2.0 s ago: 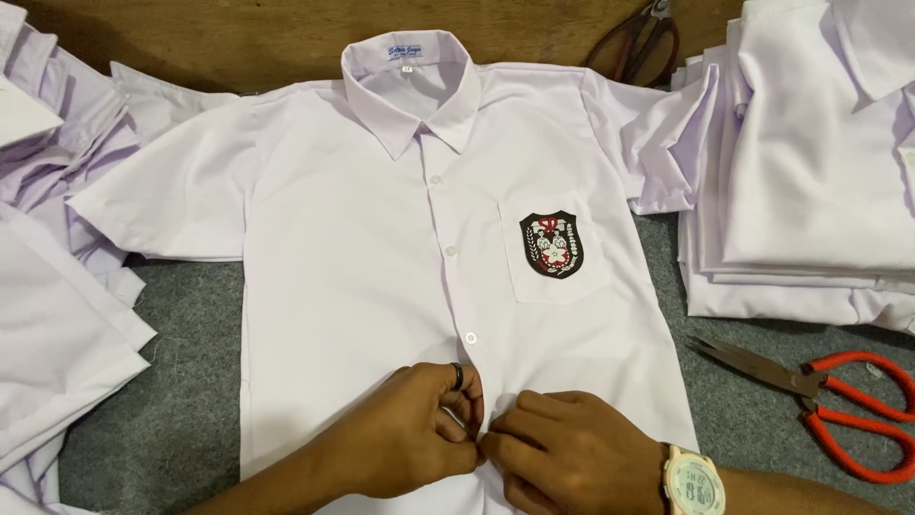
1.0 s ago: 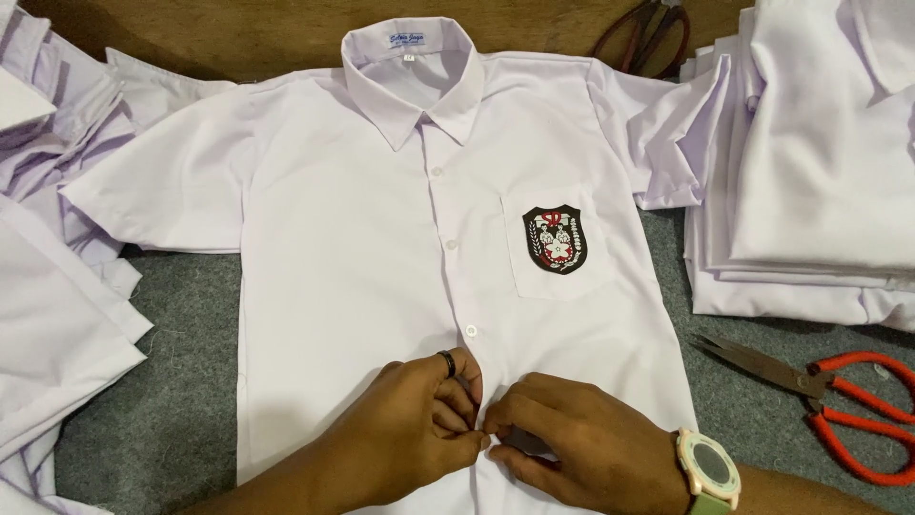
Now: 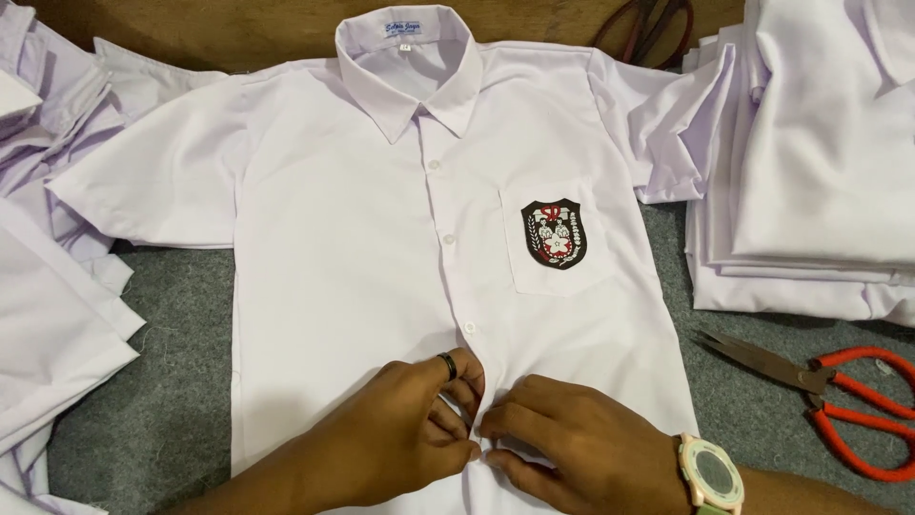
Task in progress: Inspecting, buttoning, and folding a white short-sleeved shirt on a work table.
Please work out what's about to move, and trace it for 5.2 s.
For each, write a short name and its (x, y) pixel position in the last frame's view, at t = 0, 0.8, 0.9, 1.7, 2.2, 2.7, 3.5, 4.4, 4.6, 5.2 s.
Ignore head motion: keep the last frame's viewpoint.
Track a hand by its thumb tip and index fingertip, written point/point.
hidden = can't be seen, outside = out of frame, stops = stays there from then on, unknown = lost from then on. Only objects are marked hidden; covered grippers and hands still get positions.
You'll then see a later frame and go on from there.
left hand: (476, 452)/(481, 411) (486, 460)/(476, 435) (488, 453)/(483, 430) (478, 448)/(485, 428) (487, 451)/(479, 434) (481, 471)/(489, 448) (482, 450)/(487, 438) stops
right hand: (489, 459)/(483, 434) (507, 448)/(527, 444) (499, 448)/(523, 442) (510, 453)/(529, 447) (505, 457)/(531, 456) (497, 454)/(518, 450) (515, 457)/(534, 459) (508, 439)/(520, 446) (516, 443)/(525, 442) (502, 442)/(510, 448)

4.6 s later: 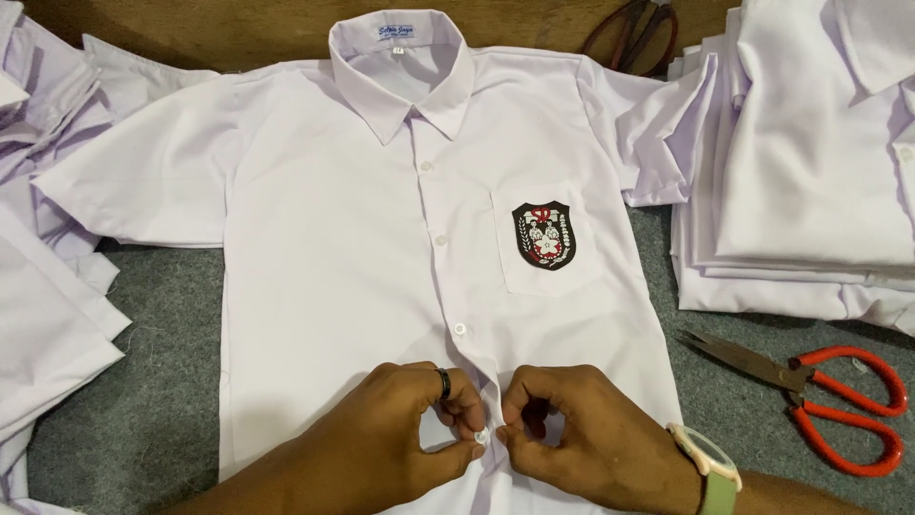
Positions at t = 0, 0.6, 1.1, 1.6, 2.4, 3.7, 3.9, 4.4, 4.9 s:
left hand: (474, 448)/(474, 439) (474, 446)/(478, 439) (473, 438)/(473, 438) (466, 430)/(466, 433) (471, 425)/(453, 389) (462, 427)/(447, 407) (460, 425)/(450, 391) (460, 431)/(455, 386) (461, 432)/(461, 370)
right hand: (505, 440)/(514, 438) (491, 438)/(499, 444) (484, 446)/(490, 443) (477, 449)/(487, 431) (478, 444)/(483, 429) (477, 450)/(472, 432) (462, 457)/(465, 427) (467, 439)/(478, 416) (468, 441)/(473, 415)

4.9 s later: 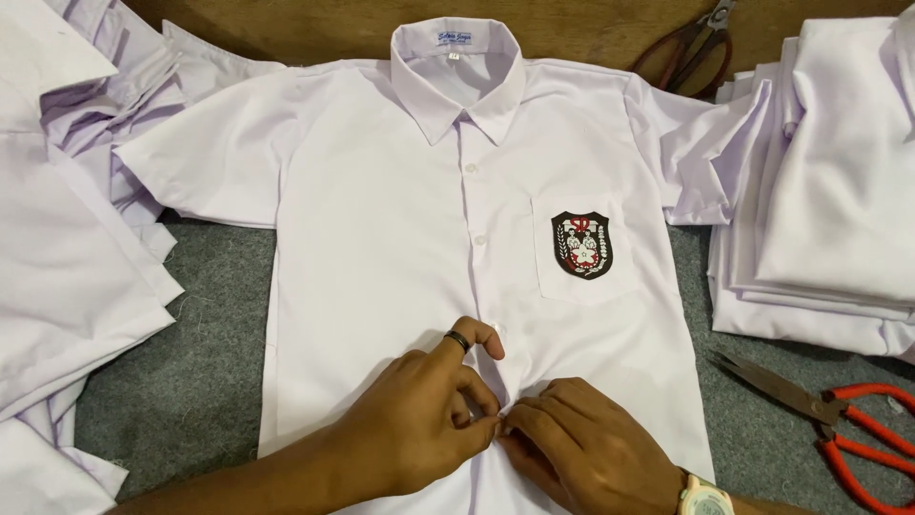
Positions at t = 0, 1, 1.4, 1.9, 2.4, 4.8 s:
white short-sleeved shirt with pocket crest: (479, 288) (482, 284) (478, 291) (483, 312) (490, 325) (487, 313)
left hand: (495, 427)/(498, 367) (505, 413)/(492, 370) (492, 483)/(499, 374) outside (497, 399)/(509, 355) (508, 91)/(467, 104)
right hand: (500, 437)/(508, 413) (514, 432)/(513, 423) (511, 466)/(513, 416) outside/(548, 498) outside unknown

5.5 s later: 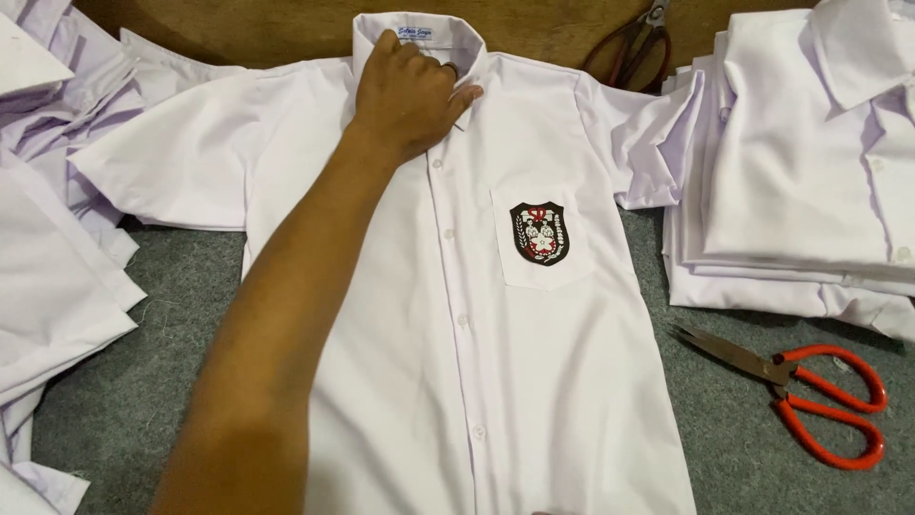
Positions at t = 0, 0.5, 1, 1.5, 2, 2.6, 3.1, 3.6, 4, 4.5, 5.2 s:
white short-sleeved shirt with pocket crest: (459, 308) (459, 303) (457, 300) (456, 296) (456, 295) (460, 294) (460, 294) (459, 300) (456, 292) (464, 289) (510, 22)
left hand: (479, 90)/(430, 97) (288, 108)/(254, 70) (293, 110)/(256, 45) (331, 227)/(317, 176) (316, 127)/(307, 97) (309, 136)/(304, 111) (307, 140)/(303, 111) (456, 86)/(467, 35) (610, 114)/(651, 94) (624, 46)/(637, 24) outside

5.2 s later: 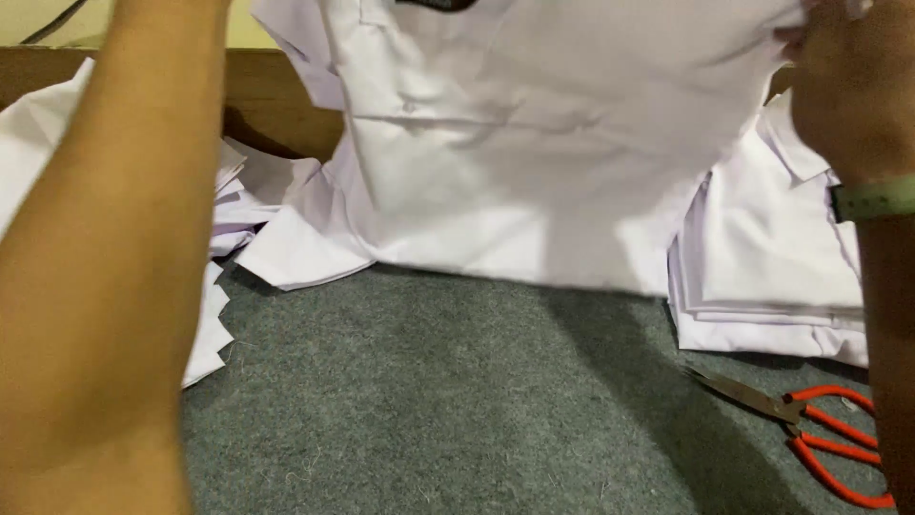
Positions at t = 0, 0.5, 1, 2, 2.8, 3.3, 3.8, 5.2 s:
white short-sleeved shirt with pocket crest: (522, 136) (489, 319) (471, 344) (470, 336) (473, 332) (471, 322) (479, 317) (489, 324)
right hand: (789, 64)/(797, 7) (767, 422)/(739, 389) (705, 355)/(699, 333) (629, 198)/(658, 180) (691, 174)/(707, 188) (741, 152)/(737, 136) (738, 128)/(761, 113) (368, 153)/(377, 146)

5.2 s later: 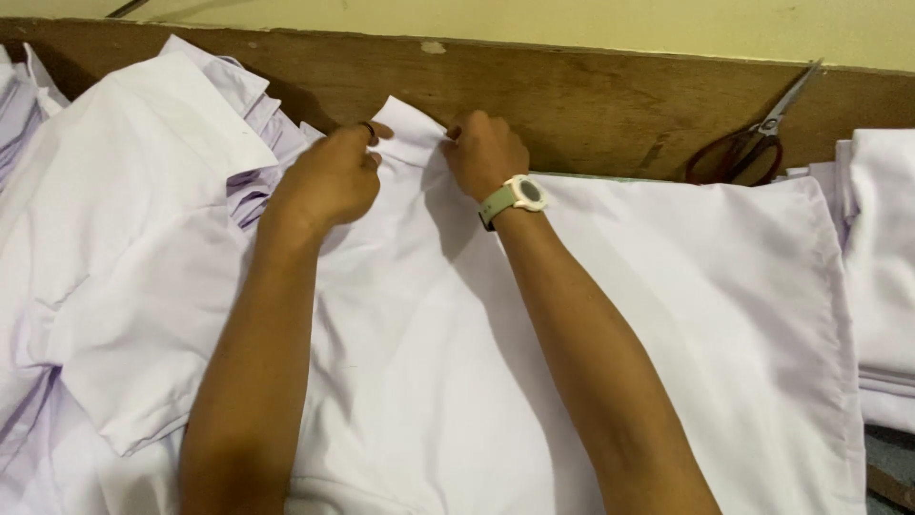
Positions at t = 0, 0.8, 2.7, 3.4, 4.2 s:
white short-sleeved shirt with pocket crest: (565, 351) (542, 354) stops
left hand: (373, 153)/(380, 140) (351, 267)/(357, 236) outside (438, 474)/(527, 443) (341, 302)/(328, 294)
right hand: (445, 148)/(454, 141) (682, 124)/(669, 132) (332, 305)/(335, 309) (546, 363)/(466, 432) (525, 367)/(532, 443)

